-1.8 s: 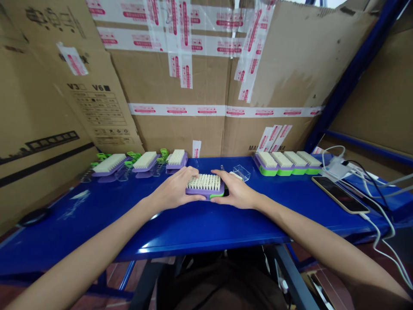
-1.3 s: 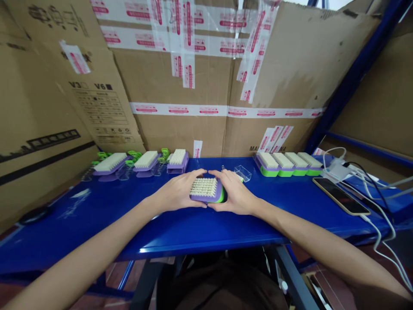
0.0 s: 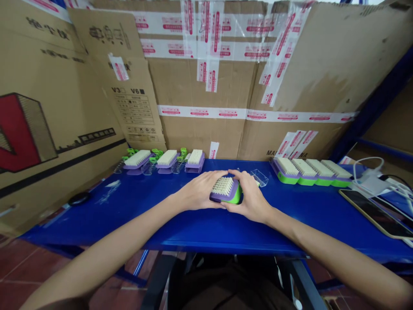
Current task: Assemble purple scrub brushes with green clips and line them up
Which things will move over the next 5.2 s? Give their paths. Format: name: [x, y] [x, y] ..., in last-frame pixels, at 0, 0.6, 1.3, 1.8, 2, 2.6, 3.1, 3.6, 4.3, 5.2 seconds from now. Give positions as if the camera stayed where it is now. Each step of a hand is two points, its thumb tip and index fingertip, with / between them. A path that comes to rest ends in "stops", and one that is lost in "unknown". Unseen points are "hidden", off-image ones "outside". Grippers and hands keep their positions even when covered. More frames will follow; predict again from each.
purple scrub brush with white bristles: [225, 189] [224, 190] [224, 190] [224, 189] [224, 189] [227, 188] [226, 188] [226, 188] [226, 187] [227, 200]
left hand: [225, 209]/[229, 173] [224, 209]/[226, 179] [225, 213]/[227, 180] [223, 208]/[226, 180] [225, 208]/[226, 180] [226, 207]/[226, 178] [224, 206]/[225, 177] [225, 209]/[225, 179] [224, 206]/[224, 178] [223, 213]/[233, 187]
right hand: [221, 204]/[227, 171] [222, 206]/[227, 172] [224, 205]/[227, 174] [225, 205]/[227, 174] [225, 204]/[227, 174] [227, 202]/[231, 170] [226, 206]/[230, 168] [228, 205]/[230, 170] [228, 203]/[229, 171] [226, 219]/[227, 176]

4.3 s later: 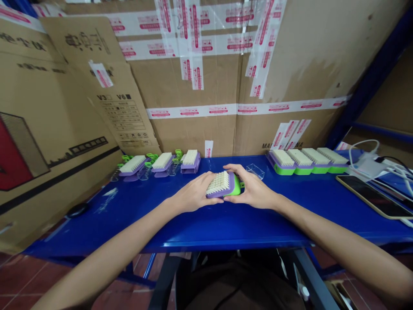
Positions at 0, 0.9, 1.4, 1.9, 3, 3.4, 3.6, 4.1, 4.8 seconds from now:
purple scrub brush with white bristles: [221, 184] [223, 197] [216, 183] [207, 171] [208, 171] [208, 180] [209, 183] [207, 184] [206, 185]
green plastic clip: [236, 188] [234, 187] [233, 187] [239, 170] [234, 187] [235, 183] stops
left hand: [221, 203]/[220, 176] [220, 210]/[227, 183] [217, 200]/[216, 172] [210, 184]/[205, 162] [211, 181]/[205, 159] [210, 193]/[211, 170] [211, 196]/[213, 172] [209, 182]/[211, 172] [209, 183]/[210, 171]
right hand: [224, 200]/[222, 168] [223, 216]/[221, 173] [224, 205]/[224, 165] [231, 181]/[234, 157] [229, 201]/[225, 179] [232, 195]/[227, 172] stops

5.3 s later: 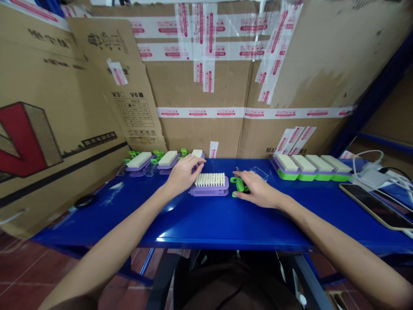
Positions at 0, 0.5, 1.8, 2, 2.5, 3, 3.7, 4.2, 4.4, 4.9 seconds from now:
left hand: [203, 164]/[205, 164] [205, 170]/[204, 173] [204, 169]/[204, 172] [205, 170]/[203, 173] [204, 170]/[203, 173] [202, 166]/[200, 170] [200, 173]/[205, 175] [199, 173]/[203, 174] [198, 172]/[203, 173] [203, 170]/[204, 172]

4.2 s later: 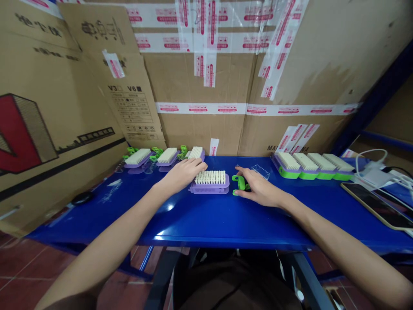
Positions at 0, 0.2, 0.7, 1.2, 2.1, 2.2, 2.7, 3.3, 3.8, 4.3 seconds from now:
left hand: [200, 170]/[203, 171] [198, 170]/[203, 170] [204, 167]/[204, 169] [205, 168]/[203, 171] [205, 167]/[204, 170] [204, 167]/[204, 170] [205, 167]/[205, 171] [204, 162]/[206, 172] [204, 163]/[206, 170] [214, 182]/[213, 172]

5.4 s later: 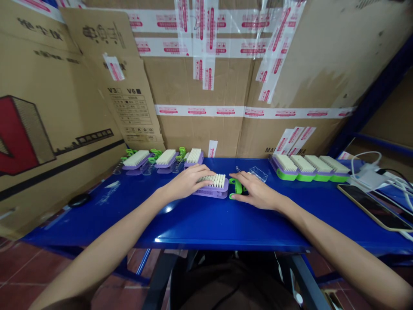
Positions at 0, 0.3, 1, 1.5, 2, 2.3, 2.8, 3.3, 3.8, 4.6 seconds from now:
purple scrub brush with white bristles: [212, 185] [217, 190] [215, 189] [214, 189] [212, 184] [212, 184] [214, 187] [214, 186] [218, 204] [218, 204]
green plastic clip: [237, 186] [239, 184] [239, 183] [239, 184] [239, 183] [238, 183] [238, 183] [243, 172] [239, 175] [235, 178]
left hand: [212, 181]/[218, 178] [213, 183]/[224, 180] [217, 191]/[222, 168] [220, 198]/[223, 170] [216, 185]/[219, 170] [214, 181]/[220, 170] [217, 189]/[223, 176] [218, 188]/[225, 174] [222, 185]/[229, 180] [222, 182]/[222, 181]
right hand: [231, 197]/[227, 176] [233, 194]/[227, 175] [233, 193]/[226, 175] [233, 194]/[227, 175] [233, 193]/[228, 176] [233, 193]/[228, 176] [233, 194]/[229, 187] [240, 173]/[239, 174] [235, 185]/[233, 178] [232, 191]/[229, 172]

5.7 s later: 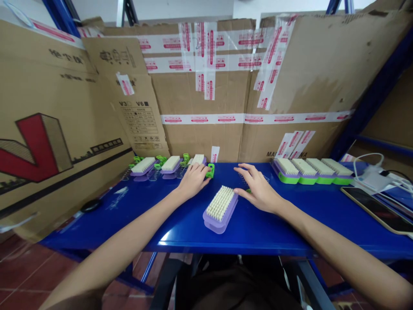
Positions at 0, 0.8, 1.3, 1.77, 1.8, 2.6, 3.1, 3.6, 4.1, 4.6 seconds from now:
green plastic clip: [210, 171] [209, 162] stops
clear plastic cover: hidden hidden hidden hidden hidden hidden hidden hidden [260, 177] [251, 169]
left hand: [210, 177]/[210, 172] [213, 181]/[211, 171] [213, 182]/[212, 173] [214, 183]/[215, 173] [214, 183]/[215, 173] [199, 173]/[202, 167] [199, 172]/[203, 168] [217, 182]/[222, 182] [215, 184]/[220, 184] [213, 181]/[218, 180]
right hand: [234, 190]/[232, 169] [234, 192]/[236, 162] [233, 192]/[233, 166] [234, 189]/[232, 171] [234, 189]/[232, 171] [245, 174]/[243, 171] [245, 179]/[244, 177] [240, 188]/[241, 182] [257, 178]/[254, 175] [259, 173]/[252, 169]

